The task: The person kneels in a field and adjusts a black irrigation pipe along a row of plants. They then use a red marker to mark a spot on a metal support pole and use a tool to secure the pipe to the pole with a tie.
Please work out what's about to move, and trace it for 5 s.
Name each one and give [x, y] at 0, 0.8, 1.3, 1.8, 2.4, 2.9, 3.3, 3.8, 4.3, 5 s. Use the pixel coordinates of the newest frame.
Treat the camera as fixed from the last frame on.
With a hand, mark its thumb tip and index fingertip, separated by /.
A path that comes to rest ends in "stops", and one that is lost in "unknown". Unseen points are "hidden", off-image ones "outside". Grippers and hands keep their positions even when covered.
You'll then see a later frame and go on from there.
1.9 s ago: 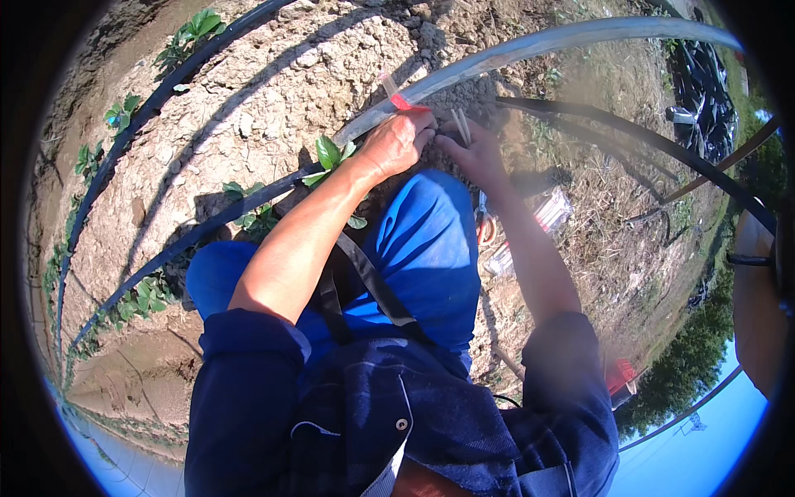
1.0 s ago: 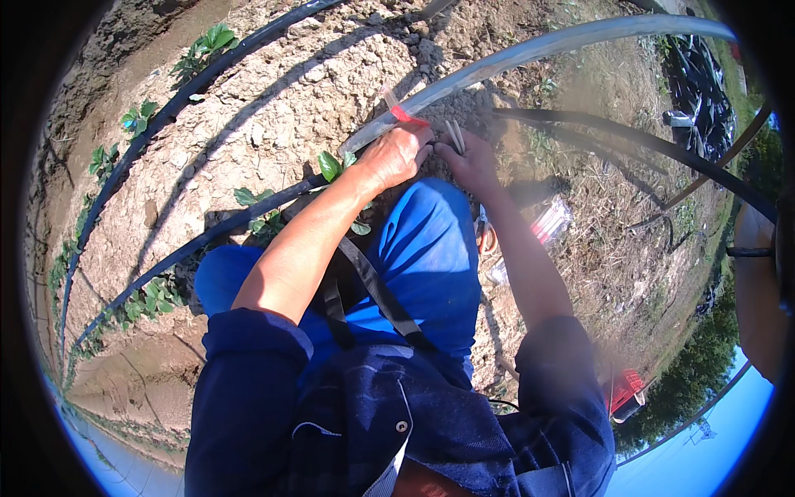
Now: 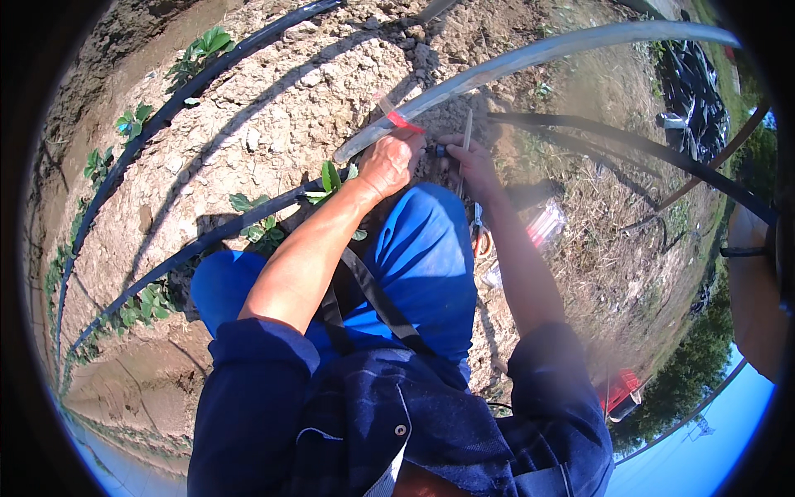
thin wooden stick: [465, 153] [471, 160] [470, 157] [471, 161] [453, 161] [455, 161] [456, 160] [459, 155] [453, 157] [443, 160]
thin wooden stick: [465, 149] [470, 156] [469, 155] [470, 160] [451, 160] [453, 160] [453, 159] [456, 155] [450, 156] [441, 161]
left hand: [413, 153]/[414, 146] [413, 152]/[413, 147] [405, 158]/[403, 160] [423, 152]/[418, 150] [423, 153]/[418, 151] [424, 152]/[420, 150] [426, 154]/[422, 147] [425, 154]/[422, 148] [417, 160]/[413, 158] [410, 157]/[424, 144]

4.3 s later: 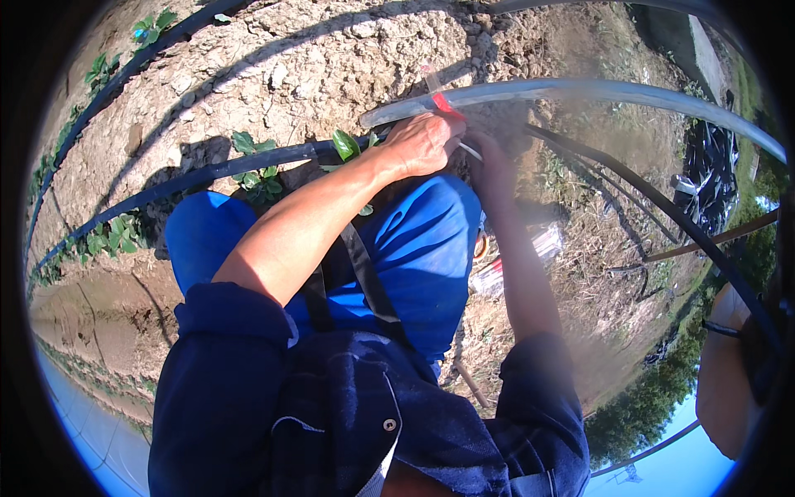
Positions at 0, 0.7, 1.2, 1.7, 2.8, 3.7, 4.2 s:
black irrigation pipe: [245, 164] [244, 166] [239, 166] [234, 166] [205, 184] [195, 183] [209, 172]
thin wooden stick: [476, 154] [465, 154] [498, 158] [491, 157] [491, 152] [457, 133] [469, 138]
thin wooden stick: [473, 153] [463, 154] [503, 159] [496, 158] [500, 152] [464, 135] [475, 138]
left hand: [441, 147]/[436, 144] [434, 142]/[451, 132] [440, 141]/[442, 130] [442, 139]/[438, 137] [439, 148]/[465, 127] [421, 148]/[444, 116] [416, 149]/[414, 133]
right hand: [471, 152]/[470, 134] [464, 152]/[464, 129] [478, 143]/[473, 140] [470, 145]/[466, 144] [475, 151]/[468, 140] [426, 146]/[423, 138] [434, 137]/[436, 135]

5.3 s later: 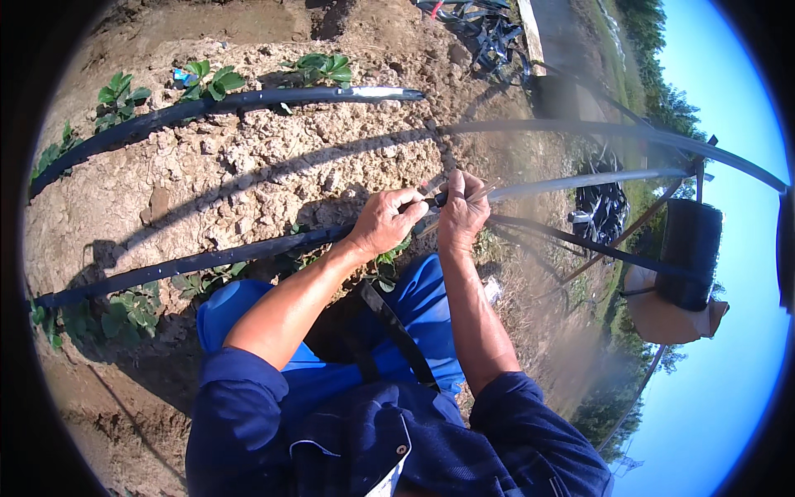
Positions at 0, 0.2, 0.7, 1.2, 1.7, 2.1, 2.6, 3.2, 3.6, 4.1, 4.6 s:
thin wooden stick: [453, 210] [449, 208] [450, 206] [443, 201] [443, 201] [443, 201] [443, 201] [450, 191] [450, 194] [450, 200] [447, 200]
thin wooden stick: [453, 214] [449, 212] [450, 209] [443, 205] [444, 205] [444, 205] [443, 203] [451, 193] [453, 189] [449, 197] [446, 197]
left hand: [423, 206]/[420, 208] [423, 203]/[419, 207] [423, 200]/[421, 206] [421, 189]/[423, 198] [417, 196]/[416, 206] [420, 195]/[422, 201] [416, 201]/[422, 201] [414, 192]/[419, 197] stops
right hand: [459, 172]/[454, 175] [461, 169]/[453, 171] [459, 170]/[452, 172] [451, 165]/[446, 168] [446, 164]/[443, 168] [451, 166]/[445, 171] [448, 169]/[447, 169] [441, 167]/[433, 170] [427, 197]/[428, 172] [442, 199]/[428, 171] [440, 198]/[428, 173]

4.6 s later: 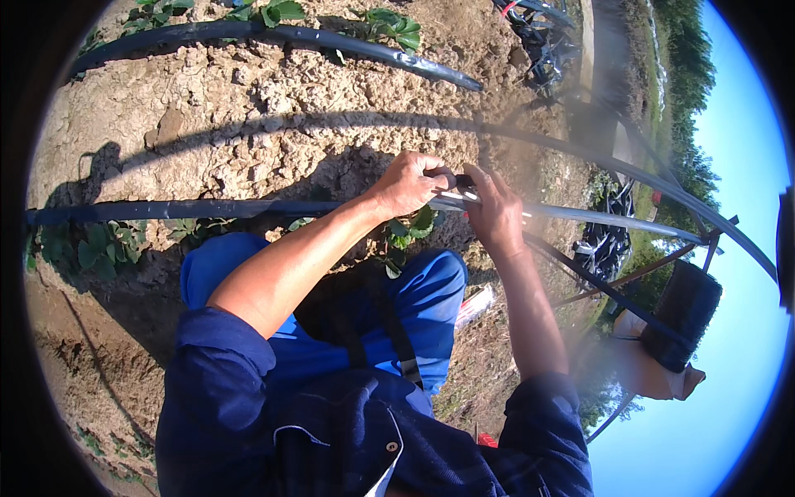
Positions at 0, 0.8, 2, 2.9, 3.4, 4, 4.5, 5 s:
black irrigation pipe: [242, 207] [244, 205] [253, 196] stops
thin wooden stick: [479, 201] [480, 204] [484, 220] [479, 224] [475, 224] stops
thin wooden stick: [479, 198] [480, 200] [485, 220] [482, 224] [477, 224] [472, 223] stops
left hand: [449, 183]/[448, 185] [448, 186]/[446, 186] [453, 188]/[450, 185] [450, 191]/[449, 185] [450, 192]/[450, 186] [447, 196]/[445, 189] [441, 195]/[434, 190] [442, 198]/[435, 197]
right hand: [472, 196]/[468, 168] [467, 200]/[465, 173] [481, 175]/[461, 184] [474, 187]/[461, 190] [471, 184]/[458, 190] [463, 184]/[452, 197] stops

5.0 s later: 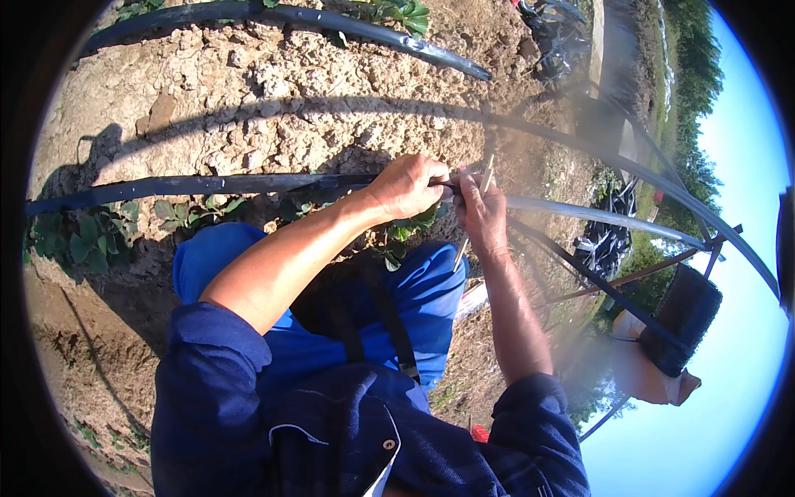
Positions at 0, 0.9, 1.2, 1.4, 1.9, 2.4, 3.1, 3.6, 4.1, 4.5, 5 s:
black irrigation pipe: [248, 183] [247, 185] [250, 187] [250, 186] [255, 184] [251, 187] [252, 186] [251, 188] [240, 190] [236, 193] [232, 190]
thin wooden stick: [475, 212] [469, 211] [468, 212] [466, 213] [462, 212] [462, 215] [457, 225] [472, 233] [457, 179] [433, 133] [390, 260]
thin wooden stick: [476, 212] [470, 211] [470, 212] [467, 213] [464, 212] [464, 215] [458, 226] [472, 235] [452, 186] [408, 113] [405, 111]
right hand: [466, 177]/[451, 184] [464, 172]/[454, 179] [463, 174]/[453, 184] [461, 176]/[452, 184] [455, 175]/[449, 179] [472, 173]/[457, 175] [466, 180]/[462, 169] [507, 190]/[485, 184] [511, 135]/[480, 122] [498, 128]/[468, 121] [420, 218]/[405, 225]

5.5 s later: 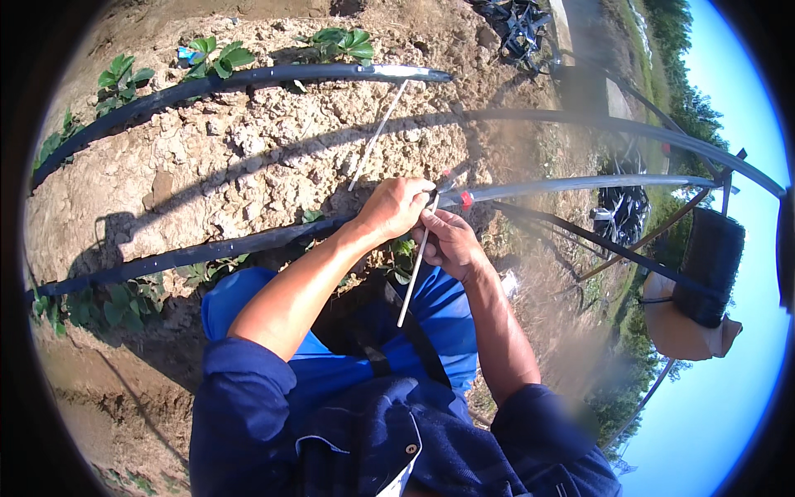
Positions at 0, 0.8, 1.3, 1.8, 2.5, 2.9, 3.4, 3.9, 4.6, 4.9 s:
thin wooden stick: [417, 261] [410, 254] [411, 246] [419, 223] stops
left hand: [426, 193]/[433, 188] [427, 195]/[437, 188] [432, 220]/[439, 196] [414, 232]/[417, 216] [402, 233]/[397, 226] [412, 232]/[405, 226] [413, 232]/[407, 227] [419, 230]/[411, 225] stops
right hand: [426, 209]/[418, 223] [438, 200]/[425, 211] [439, 196]/[432, 209] [437, 202]/[431, 213] [468, 202]/[456, 208] [461, 206]/[451, 211] [455, 209]/[446, 213] [454, 208]/[444, 214] [459, 208]/[448, 207] [455, 209]/[447, 205]

